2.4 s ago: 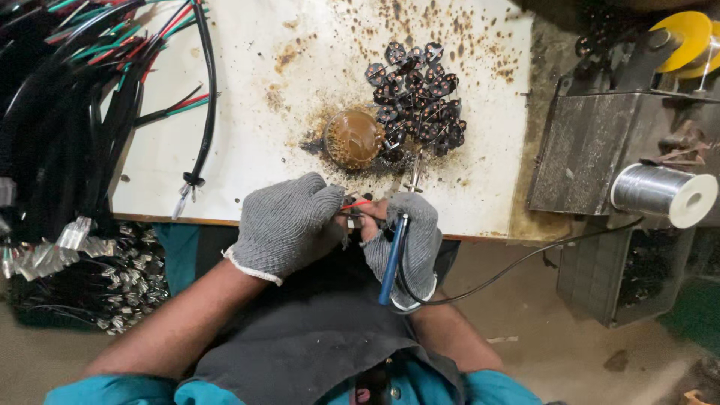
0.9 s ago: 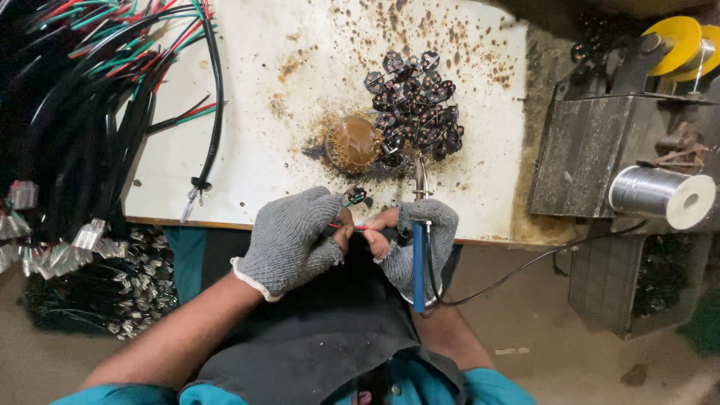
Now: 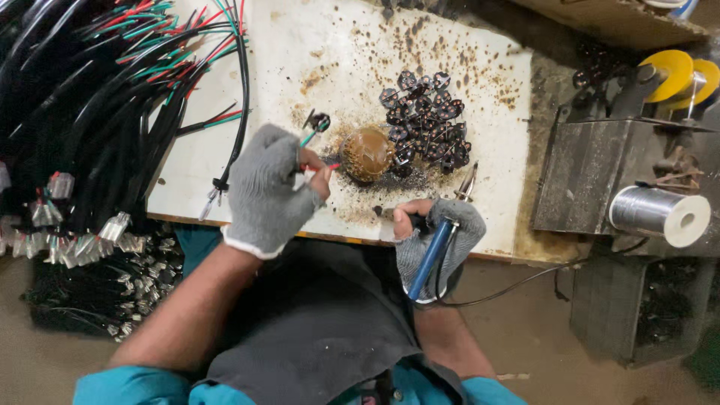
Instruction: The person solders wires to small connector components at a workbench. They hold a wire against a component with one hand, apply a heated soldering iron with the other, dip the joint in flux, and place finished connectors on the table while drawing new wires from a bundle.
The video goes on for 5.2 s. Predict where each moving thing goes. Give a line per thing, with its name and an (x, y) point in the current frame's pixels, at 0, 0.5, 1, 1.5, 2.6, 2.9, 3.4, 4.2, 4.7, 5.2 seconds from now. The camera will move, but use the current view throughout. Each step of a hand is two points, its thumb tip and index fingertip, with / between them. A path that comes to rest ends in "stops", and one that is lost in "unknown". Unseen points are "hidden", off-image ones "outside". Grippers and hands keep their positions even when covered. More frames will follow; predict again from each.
blue-handled soldering iron: (443, 234) (429, 240) (428, 238) (420, 250) (391, 241) (402, 263) (392, 283) (398, 286) (387, 295) (388, 287)
black cable with colored wires and round connector: (302, 152) (314, 148) (316, 145) (350, 236) (345, 219) stops
left hand: (329, 176)/(313, 173) (341, 167)/(325, 162) (338, 161)/(324, 156) (354, 264)/(345, 256) (341, 228)/(334, 221) (345, 225)/(337, 217) stops
right hand: (393, 213)/(436, 211) (385, 216)/(394, 218) (385, 212)/(410, 213) (367, 233)/(382, 213) (346, 231)/(364, 214) (365, 265)/(381, 229) (372, 272)/(373, 257) (380, 274)/(378, 257) (366, 283)/(370, 267) (368, 275)/(371, 263)

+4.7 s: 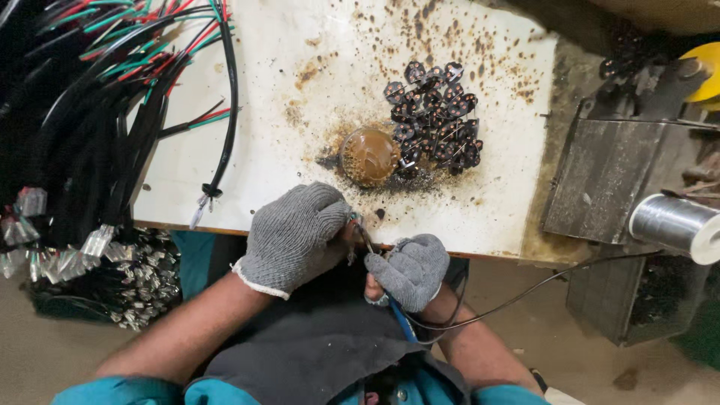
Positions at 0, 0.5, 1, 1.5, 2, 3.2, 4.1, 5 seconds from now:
blue-handled soldering iron: (388, 290) (389, 283) (493, 220) (453, 230) (421, 238) (405, 229) (379, 255) (358, 251)
black cable with colored wires and round connector: (350, 219) (350, 217) (350, 214) (350, 214) (350, 212) (353, 209) (327, 209) (267, 224)
small round black connector: hidden hidden hidden (410, 205) (393, 217) (380, 190) (382, 196) (382, 196)
left hand: (348, 228)/(341, 219) (347, 226)/(339, 217) (348, 220)/(340, 215) (348, 218)/(340, 213) (348, 217)/(340, 211) (348, 215)/(341, 210) (328, 223)/(331, 204) (244, 245)/(231, 231)
right hand: (366, 278)/(371, 262) (369, 270)/(371, 258) (465, 189)/(490, 185) (420, 204)/(463, 196) (390, 215)/(397, 212) (375, 204)/(382, 199) (362, 232)/(357, 232) (352, 249)/(337, 239)

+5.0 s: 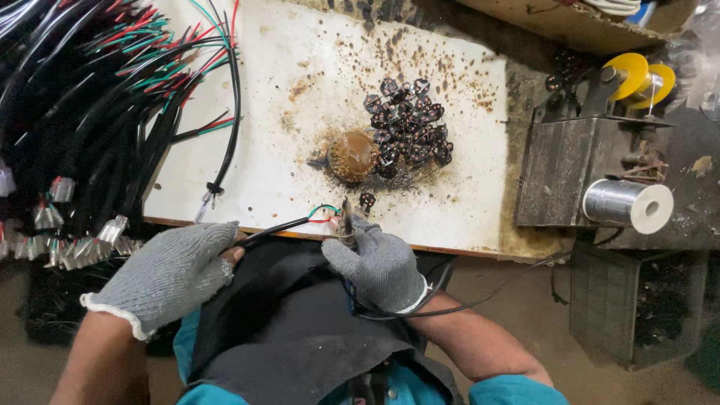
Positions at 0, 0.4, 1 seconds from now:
blue-handled soldering iron: (349, 256) (406, 244) (388, 231)
black cable with colored wires and round connector: (264, 233) (264, 192) (295, 16)
small round black connector: (367, 200) (367, 200) (357, 215)
left hand: (242, 253)/(231, 242) (247, 199)/(241, 183) (240, 132)/(211, 121)
right hand: (343, 255)/(328, 244) (382, 217)/(381, 222) (350, 226)/(366, 216)

